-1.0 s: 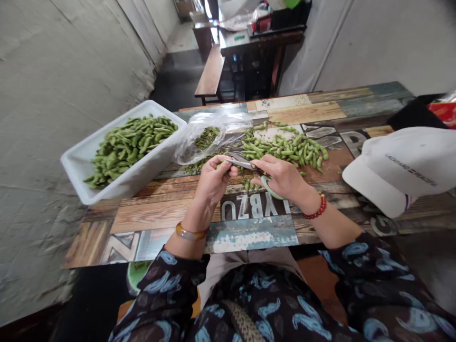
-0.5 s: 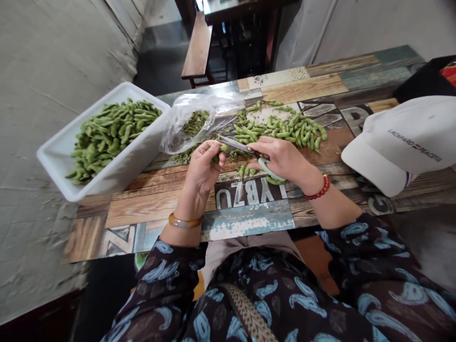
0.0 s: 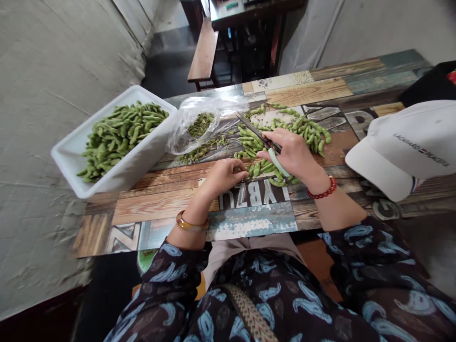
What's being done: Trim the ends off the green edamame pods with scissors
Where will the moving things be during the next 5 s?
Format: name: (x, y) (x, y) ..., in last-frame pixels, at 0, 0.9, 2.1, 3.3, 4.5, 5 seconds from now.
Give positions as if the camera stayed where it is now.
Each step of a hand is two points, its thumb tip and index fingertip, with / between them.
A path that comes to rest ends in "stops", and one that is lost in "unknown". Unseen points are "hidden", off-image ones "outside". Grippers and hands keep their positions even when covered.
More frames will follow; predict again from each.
scissors with pale green handles: (268, 145) (261, 149) (249, 158) (251, 155) (268, 144) (258, 152)
green edamame pod: (247, 175) (232, 154) (224, 158) (220, 156) (221, 164) hidden
left hand: (247, 174)/(245, 175) (236, 155)/(238, 154) (240, 156)/(235, 156) (229, 151)/(222, 151) (229, 150)/(224, 153) (252, 168)/(256, 171)
right hand: (258, 154)/(258, 140) (253, 163)/(252, 144) (246, 174)/(241, 153) (247, 171)/(244, 150) (256, 152)/(257, 136) (249, 160)/(248, 147)

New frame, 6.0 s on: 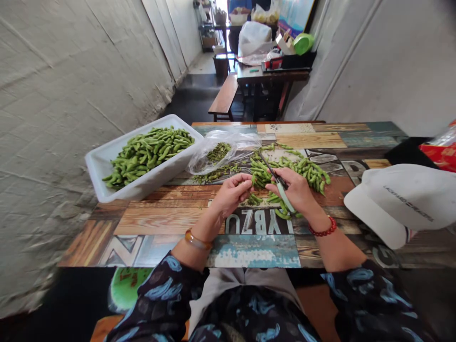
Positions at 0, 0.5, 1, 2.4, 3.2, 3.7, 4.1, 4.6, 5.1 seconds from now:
scissors with pale green handles: (275, 179) (270, 182) (264, 186) (267, 183) (263, 186) (269, 184) (277, 179) stops
green edamame pod: (252, 181) (245, 178) (239, 181) (240, 178) (240, 181) (243, 178) (245, 183) hidden hidden
green edamame pod: hidden hidden hidden hidden hidden hidden hidden (257, 197) (251, 179)
left hand: (254, 182)/(252, 182) (252, 181)/(246, 178) (254, 181)/(250, 181) (249, 179)/(242, 178) (253, 182)/(251, 180) (251, 181)/(247, 179) (256, 182)/(252, 184) (256, 198)/(258, 201) (256, 183)/(255, 180)
right hand: (265, 185)/(266, 172) (261, 192)/(262, 177) (259, 200)/(256, 181) (260, 196)/(259, 177) (258, 200)/(257, 183) (264, 194)/(263, 181) (267, 186)/(268, 173) (267, 186)/(267, 173) (264, 191)/(265, 175)

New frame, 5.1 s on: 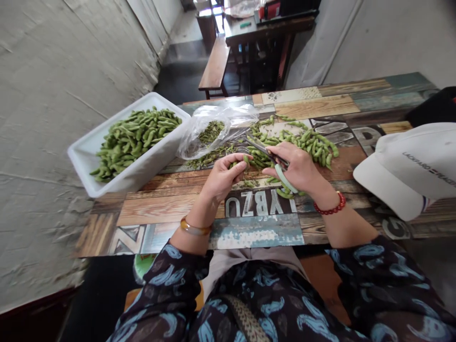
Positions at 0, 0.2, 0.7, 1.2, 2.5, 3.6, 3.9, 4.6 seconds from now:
scissors with pale green handles: (272, 159) (266, 163) (264, 168) (265, 169) (266, 171) (261, 166) (262, 166) (270, 156)
green edamame pod: (245, 160) (240, 162) (236, 168) (234, 168) (235, 168) (236, 171) (237, 168) (222, 164)
left hand: (251, 164)/(251, 160) (250, 163)/(249, 163) (255, 168)/(256, 167) (251, 169)/(251, 170) (252, 172)/(247, 171) (246, 161)/(245, 165) (245, 160)/(242, 163) (228, 154)/(223, 156)
right hand: (262, 171)/(262, 153) (261, 180)/(257, 159) (260, 185)/(255, 163) (261, 183)/(256, 165) (261, 185)/(257, 171) (256, 181)/(254, 162) (257, 179)/(254, 163) (264, 167)/(264, 151)

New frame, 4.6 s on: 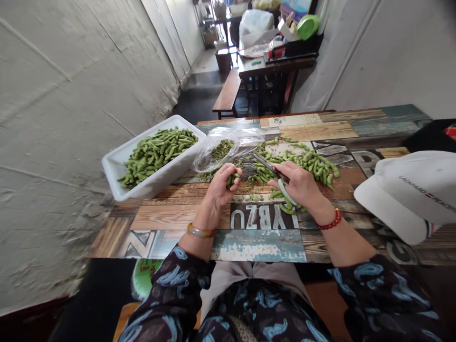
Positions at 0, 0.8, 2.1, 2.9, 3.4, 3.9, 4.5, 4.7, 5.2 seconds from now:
scissors with pale green handles: (275, 173) (279, 174) (349, 137) (356, 136) (337, 142) (298, 160) (276, 179) (272, 180) (278, 171)
pile of green edamame pods: (296, 164) (296, 164) (286, 170) (287, 175) (287, 179) (274, 170) stops
left hand: (238, 169)/(233, 171) (169, 132)/(168, 133) (318, 180)/(315, 173) unknown
right hand: (269, 183)/(269, 168) (272, 180)/(274, 167) (335, 138)/(344, 124) (340, 138)/(345, 126) (322, 144)/(328, 134) (286, 166)/(288, 152) (266, 189)/(265, 172) (263, 191)/(263, 174) (270, 182)/(271, 164)

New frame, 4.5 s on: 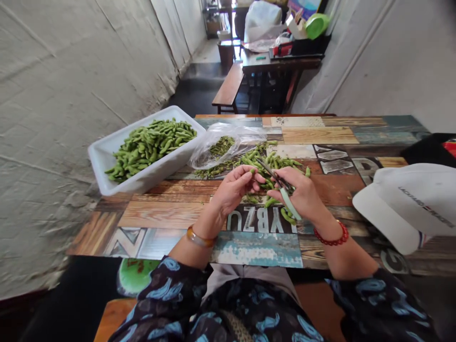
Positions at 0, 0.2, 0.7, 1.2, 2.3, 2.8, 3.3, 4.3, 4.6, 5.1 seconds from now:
scissors with pale green handles: (278, 181) (273, 182) (280, 173) (267, 184) (272, 179) (267, 181) (268, 181) (279, 177) stops
green edamame pod: hidden hidden hidden hidden hidden hidden hidden hidden (255, 190) (250, 176)
left hand: (255, 173)/(257, 174) (252, 172)/(251, 171) (257, 177)/(254, 175) (263, 181)/(259, 181) (251, 172)/(245, 172) (256, 178)/(251, 177) (261, 179)/(258, 177) (248, 171)/(246, 175) (255, 187)/(253, 188) (256, 175)/(248, 177)
right hand: (267, 191)/(267, 174) (264, 193)/(264, 175) (271, 183)/(273, 165) (261, 198)/(260, 176) (263, 194)/(265, 172) (260, 198)/(260, 175) (259, 199)/(260, 175) (268, 184)/(271, 168) (272, 180)/(273, 166) (269, 184)/(272, 168)

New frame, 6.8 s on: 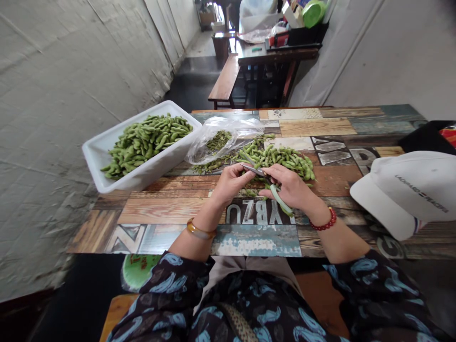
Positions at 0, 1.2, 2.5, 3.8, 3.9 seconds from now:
scissors with pale green handles: (266, 178) (266, 175) (277, 169) (272, 173) (271, 173)
left hand: (258, 173)/(258, 174) (254, 171)/(252, 169) (248, 166)/(251, 165) stops
right hand: (260, 193)/(259, 174) (261, 191)/(259, 171) (267, 177)/(269, 161) (263, 182)/(264, 167) (263, 182)/(264, 168)

